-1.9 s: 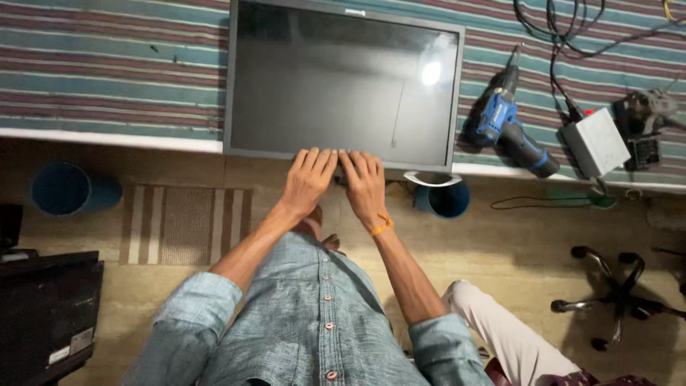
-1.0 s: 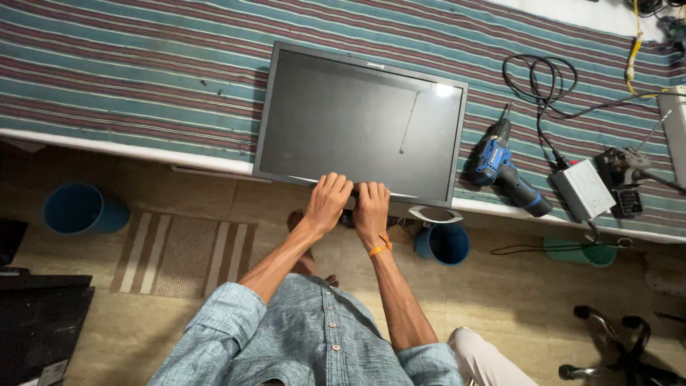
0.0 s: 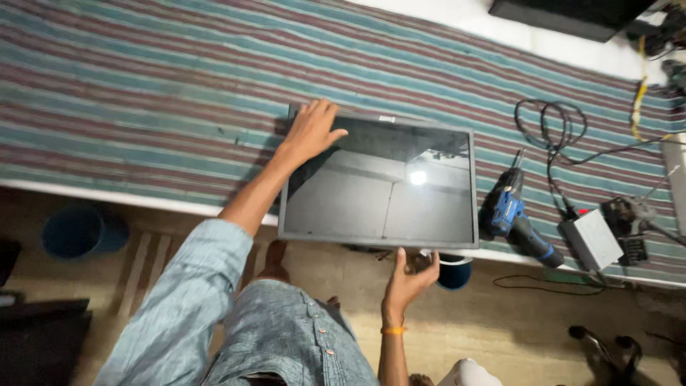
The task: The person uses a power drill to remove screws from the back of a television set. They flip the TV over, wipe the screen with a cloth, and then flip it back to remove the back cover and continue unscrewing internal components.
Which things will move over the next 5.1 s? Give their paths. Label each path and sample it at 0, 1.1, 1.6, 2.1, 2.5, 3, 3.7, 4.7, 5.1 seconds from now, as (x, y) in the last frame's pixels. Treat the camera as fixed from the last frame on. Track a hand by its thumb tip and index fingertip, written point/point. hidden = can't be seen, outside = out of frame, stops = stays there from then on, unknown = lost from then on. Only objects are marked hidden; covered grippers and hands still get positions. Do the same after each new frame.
black flat-screen TV: (379, 178) (365, 151) (367, 159) (368, 164) (367, 160) (364, 156) (367, 160) (369, 155) (385, 154)
left hand: (345, 132)/(338, 110) (321, 182)/(305, 168) (342, 266)/(352, 242) (344, 261)/(354, 248) (344, 247)/(353, 240) (344, 250)/(345, 238) (384, 268)/(399, 253) (419, 260)/(413, 247) (412, 253)/(411, 243)
right hand: (403, 252)/(434, 250) (414, 147)/(432, 134) (360, 253)/(358, 241) (362, 257)/(361, 247) (364, 251)/(362, 241) (362, 248)/(363, 241) (414, 231)/(424, 218) (430, 243)/(414, 236) (424, 231)/(414, 228)

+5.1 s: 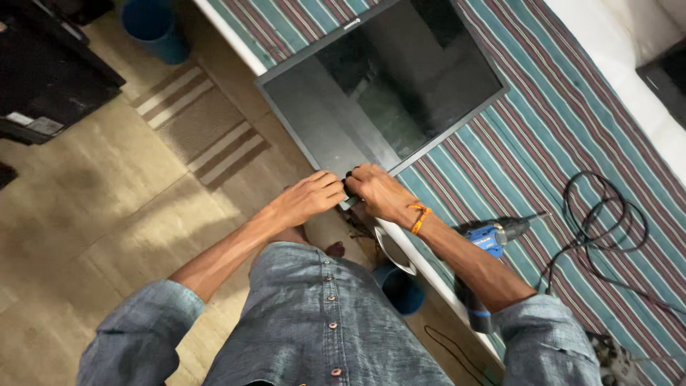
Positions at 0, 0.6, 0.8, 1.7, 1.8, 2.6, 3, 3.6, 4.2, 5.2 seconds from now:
black flat-screen TV: (383, 94) (389, 87) (391, 90) (385, 100) (382, 98) (382, 104) (384, 97) (372, 93) (358, 75) (370, 74)
left hand: (332, 207)/(340, 198) (345, 204)/(348, 201) (360, 212)/(362, 207) (311, 175)/(322, 169) (314, 174)/(327, 167) (320, 183)/(322, 176) (320, 185)/(329, 175) (301, 172)/(312, 160) (311, 185)/(319, 155) (308, 151)/(316, 140)
right hand: (363, 202)/(356, 191) (376, 202)/(367, 193) (385, 215)/(382, 198) (337, 196)/(339, 181) (341, 196)/(341, 181) (337, 201)/(346, 191) (335, 199)/(344, 187) (318, 187)/(326, 174) (329, 173)/(332, 151) (326, 156)/(328, 142)

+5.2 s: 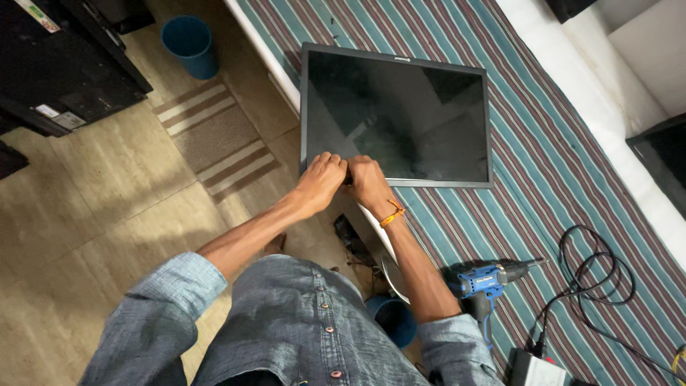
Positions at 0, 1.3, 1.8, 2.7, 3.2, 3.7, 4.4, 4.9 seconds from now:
black flat-screen TV: (396, 118) (389, 119) (383, 125) (395, 143) (399, 129) (397, 132) stops
left hand: (330, 179)/(339, 170) (307, 159)/(299, 147) (313, 110)/(297, 106) (458, 78)/(477, 54) (314, 206)/(334, 186) (315, 194)/(331, 186) (332, 195)/(339, 187) (324, 193)/(339, 190)
right hand: (345, 186)/(349, 173) (432, 152)/(442, 148) (477, 154)/(474, 175) (320, 173)/(305, 165) (326, 219)/(342, 201) (335, 215)/(339, 198) (336, 205)/(349, 202) (341, 208)/(352, 206)

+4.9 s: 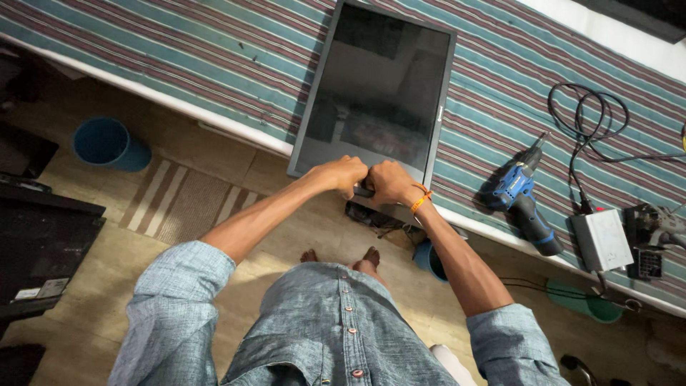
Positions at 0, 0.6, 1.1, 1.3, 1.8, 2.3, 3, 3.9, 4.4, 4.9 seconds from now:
black flat-screen TV: (377, 104) (395, 102) (403, 106) (401, 105) (395, 104) (392, 102) (391, 106) (387, 113) outside (438, 1)
left hand: (347, 196)/(356, 184) (430, 192)/(436, 189) (359, 189)/(374, 175) (355, 188)/(362, 181) (365, 188)/(380, 186) (371, 187)/(376, 188) (357, 200)/(366, 192) (385, 20)/(366, 21) outside outside
right hand: (369, 199)/(376, 190) (449, 192)/(446, 182) (371, 210)/(381, 186) (367, 212)/(374, 189) (382, 208)/(384, 197) (381, 206)/(384, 196) (368, 218)/(378, 212) (464, 160)/(471, 170) (581, 25)/(611, 14) (545, 62)/(573, 50)

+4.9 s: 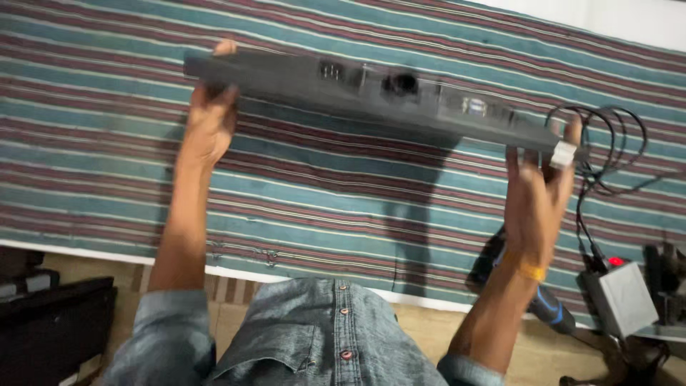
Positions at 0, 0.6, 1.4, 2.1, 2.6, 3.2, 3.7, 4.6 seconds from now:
black flat-screen TV: (381, 102) (358, 165) (364, 169) (365, 169) (364, 173) (367, 177) (367, 183) (376, 179)
left hand: (229, 89)/(230, 57) (240, 210)/(235, 173) (278, 124)/(253, 124) (273, 129)/(259, 126) (280, 84)/(266, 88) (269, 97)/(276, 85) (266, 98)/(273, 91) (270, 106)/(283, 109)
right hand: (529, 169)/(567, 131) (488, 226)/(472, 207) (461, 162)/(480, 162) (469, 171)/(484, 167) (338, 98)/(349, 80) (252, 73)/(269, 65) (253, 87)/(269, 83) (257, 86)/(271, 85)

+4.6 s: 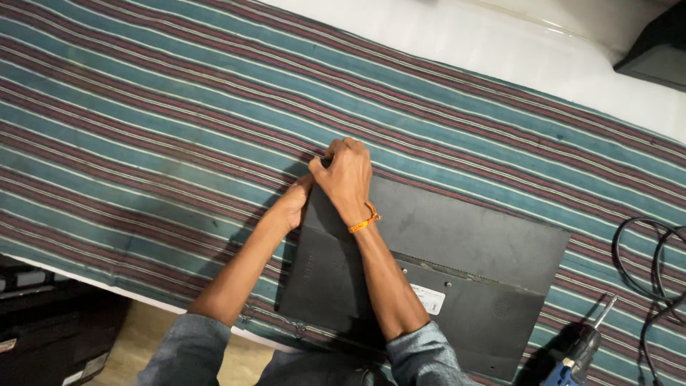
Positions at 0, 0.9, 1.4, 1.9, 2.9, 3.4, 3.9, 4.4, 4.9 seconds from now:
left hand: (323, 169)/(335, 173) (321, 166)/(329, 155) (314, 164)/(315, 158) (326, 180)/(305, 186) (337, 185)/(310, 175) (333, 185)/(314, 176) (337, 185)/(328, 178) (336, 184)/(330, 180) (331, 185)/(320, 181)
right hand: (317, 159)/(331, 158) (315, 160)/(328, 160) (313, 155)/(327, 160) (531, 215)/(560, 208) (535, 245)/(558, 242) (537, 247)/(556, 242) (541, 248)/(561, 244) (551, 251)/(564, 247) (554, 253)/(555, 249)

